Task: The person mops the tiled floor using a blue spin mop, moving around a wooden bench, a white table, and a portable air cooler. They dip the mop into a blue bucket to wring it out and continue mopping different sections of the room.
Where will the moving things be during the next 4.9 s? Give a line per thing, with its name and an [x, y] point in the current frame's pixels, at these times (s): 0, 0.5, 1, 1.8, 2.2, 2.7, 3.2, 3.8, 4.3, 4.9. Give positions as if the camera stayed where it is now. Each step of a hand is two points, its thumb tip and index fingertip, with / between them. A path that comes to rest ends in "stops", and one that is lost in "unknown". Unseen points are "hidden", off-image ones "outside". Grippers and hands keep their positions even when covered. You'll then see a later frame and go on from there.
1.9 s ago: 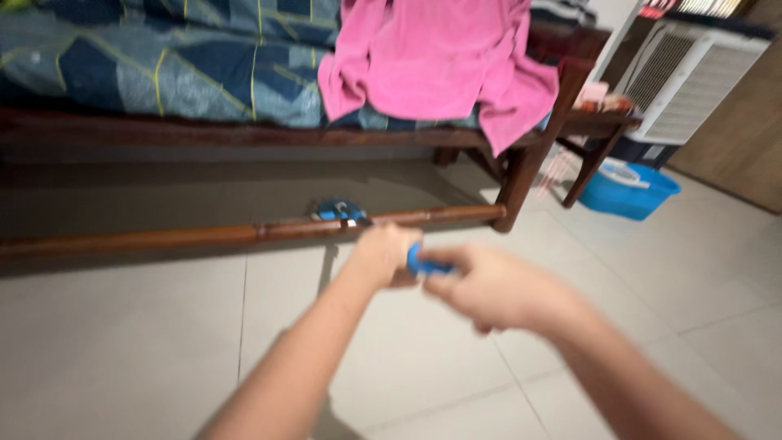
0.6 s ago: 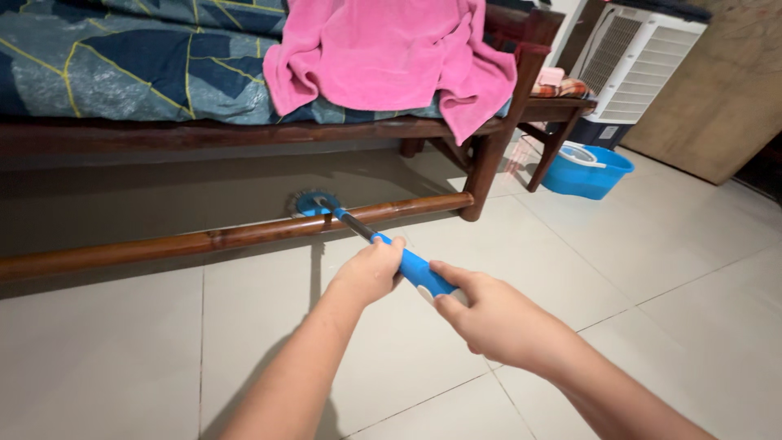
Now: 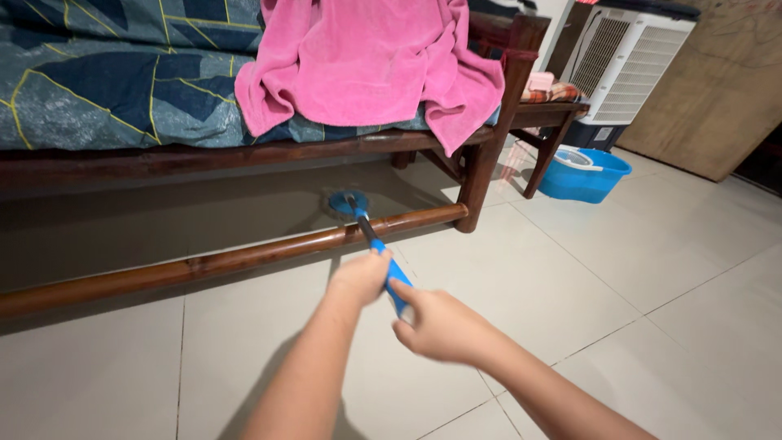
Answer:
blue spin mop: [370, 235] [346, 210] [403, 239] [387, 199] [411, 216] [419, 222] [424, 202] [460, 219] [452, 215] [307, 241]
left hand: [385, 275]/[387, 259] [308, 268]/[319, 233] [375, 264]/[392, 220] [316, 257]/[340, 228] [327, 254]/[348, 228] [353, 252]/[376, 220] [312, 242]/[340, 215] [382, 252]/[409, 221] [306, 250]/[324, 221] [263, 269]/[280, 243]
right hand: [401, 325]/[393, 283] [363, 262]/[364, 244] [462, 312]/[455, 285] [402, 241]/[405, 242] [445, 285]/[440, 266] [439, 278]/[442, 267] [421, 243]/[425, 247] [462, 262]/[468, 265] [443, 281]/[462, 256] [302, 331]/[337, 286]

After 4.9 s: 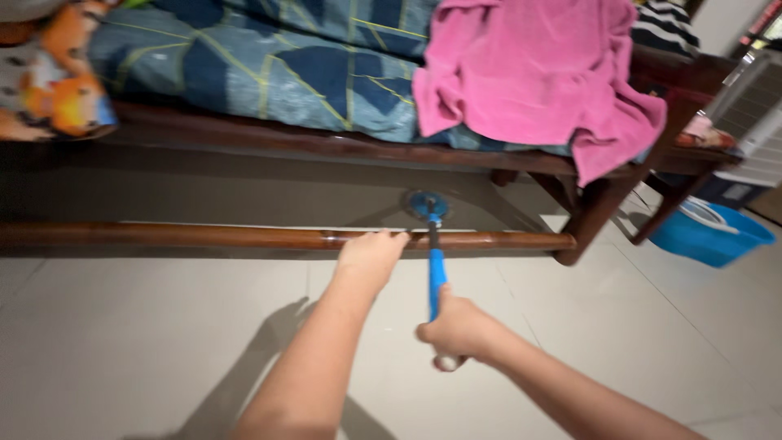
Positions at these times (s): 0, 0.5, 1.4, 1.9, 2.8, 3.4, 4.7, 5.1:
blue spin mop: [435, 244] [205, 245] [112, 241] [344, 217] [536, 208] [529, 224] [281, 241] [123, 261]
left hand: [383, 261]/[400, 240] [218, 287]/[238, 263] [183, 299]/[168, 261] [378, 242]/[375, 262] [486, 244]/[502, 208] [471, 246]/[484, 208] [302, 283]/[313, 248] [188, 286]/[196, 268]
right hand: [423, 331]/[452, 293] [184, 382]/[235, 298] [190, 306]/[183, 265] [390, 289]/[396, 258] [537, 253]/[564, 246] [523, 285]/[546, 277] [315, 351]/[324, 303] [249, 370]/[244, 297]

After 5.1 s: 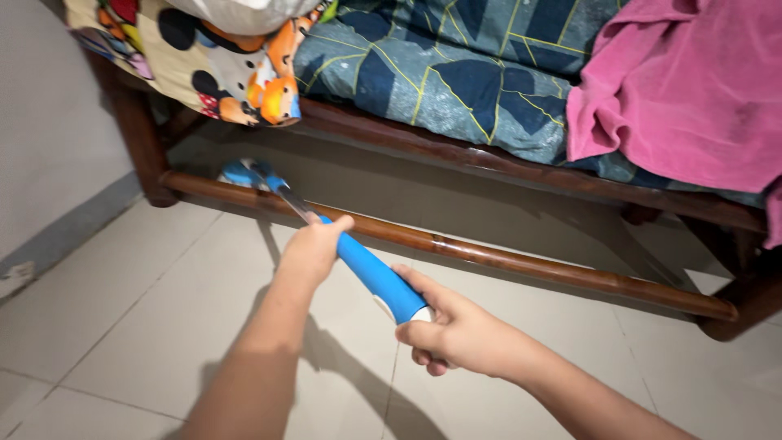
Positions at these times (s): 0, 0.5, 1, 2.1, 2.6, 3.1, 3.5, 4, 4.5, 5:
blue spin mop: [308, 216] [260, 231] [240, 239] [456, 267] [717, 325] outside outside outside outside [482, 289]
left hand: [336, 247]/[345, 234] [315, 267]/[319, 250] [270, 280]/[278, 261] [465, 326]/[462, 324] [713, 384]/[688, 398] outside outside outside [693, 330]/[731, 319] [428, 256]/[462, 238]
right hand: [401, 337]/[395, 271] [415, 364]/[386, 289] [325, 348]/[323, 292] [676, 418]/[614, 335] outside outside outside outside outside outside

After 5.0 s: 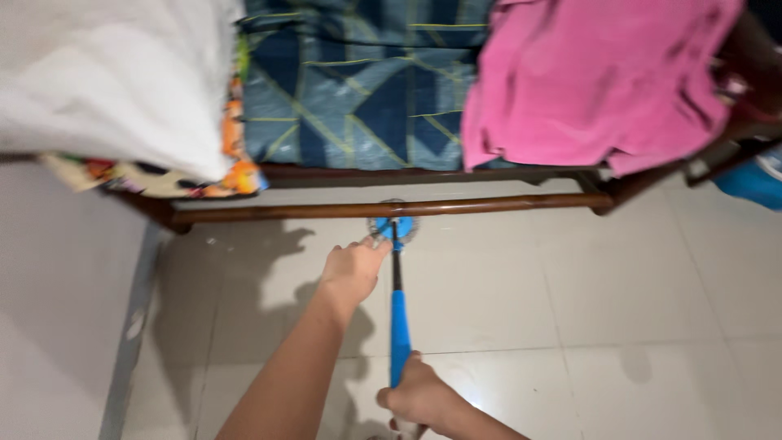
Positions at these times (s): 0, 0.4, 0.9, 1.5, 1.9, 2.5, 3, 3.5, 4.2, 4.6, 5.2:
blue spin mop: [398, 284] [243, 273] [260, 279] [504, 284] [638, 277] [660, 265] [547, 300] [317, 299] [288, 304] [320, 322] [293, 251]
left hand: [366, 273]/[384, 251] [242, 302]/[260, 272] [264, 316]/[282, 289] [550, 341]/[555, 322] [641, 323]/[669, 296] [558, 306]/[568, 271] [441, 346]/[450, 304] [281, 350]/[287, 311] [204, 401]/[214, 354] [236, 386]/[238, 342] [314, 346]/[302, 310]
right hand: [384, 395]/[421, 358] [259, 388]/[287, 347] [303, 349]/[307, 312] [593, 374]/[580, 331] [703, 360]/[695, 332] [678, 328]/[676, 317] [553, 384]/[556, 341] [331, 390]/[350, 322] [375, 381]/[355, 315] [428, 349]/[390, 305] [375, 256]/[346, 241]

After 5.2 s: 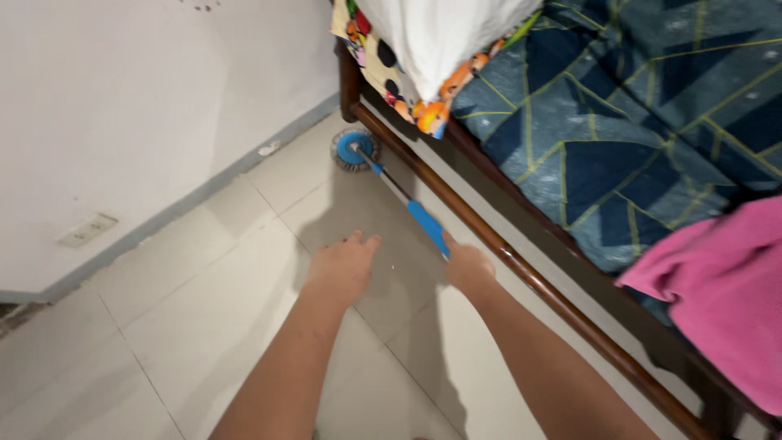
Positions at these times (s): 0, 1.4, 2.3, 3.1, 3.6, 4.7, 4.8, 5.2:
blue spin mop: [406, 199] [371, 341] [363, 311] outside [307, 273] outside outside [372, 436]
left hand: [358, 270]/[375, 239] [387, 412]/[385, 358] [372, 386]/[370, 340] outside [314, 393]/[306, 345] outside outside outside/[418, 427]
right hand: [455, 263]/[446, 231] [450, 426]/[427, 371] [447, 380]/[413, 324] outside [362, 297]/[360, 291] outside outside outside

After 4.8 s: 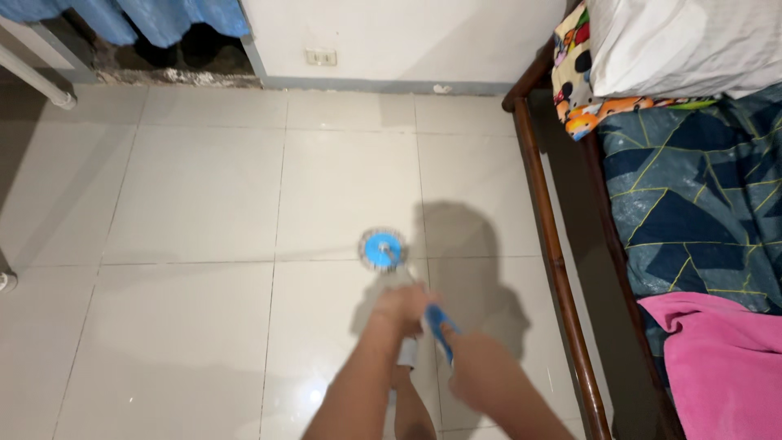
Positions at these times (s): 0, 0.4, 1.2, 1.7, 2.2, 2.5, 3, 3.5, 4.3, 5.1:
blue spin mop: [419, 291] [400, 239] [387, 119] [381, 234] [359, 252] [342, 167] [346, 97] [341, 196] [306, 173] [313, 108]
left hand: [412, 334]/[430, 311] [415, 277]/[425, 259] [355, 175]/[357, 145] [371, 267]/[391, 237] [379, 322]/[381, 286] [333, 244]/[333, 207] [304, 182]/[304, 152] [351, 244]/[371, 223] [315, 225]/[320, 193] [273, 158]/[283, 127]
right hand: [467, 374]/[448, 324] [420, 296]/[418, 280] [407, 164]/[407, 148] [442, 327]/[429, 275] [376, 313]/[383, 291] [360, 220]/[363, 211] [371, 150]/[372, 135] [379, 269]/[372, 223] [325, 211]/[328, 204] [341, 156]/[341, 140]

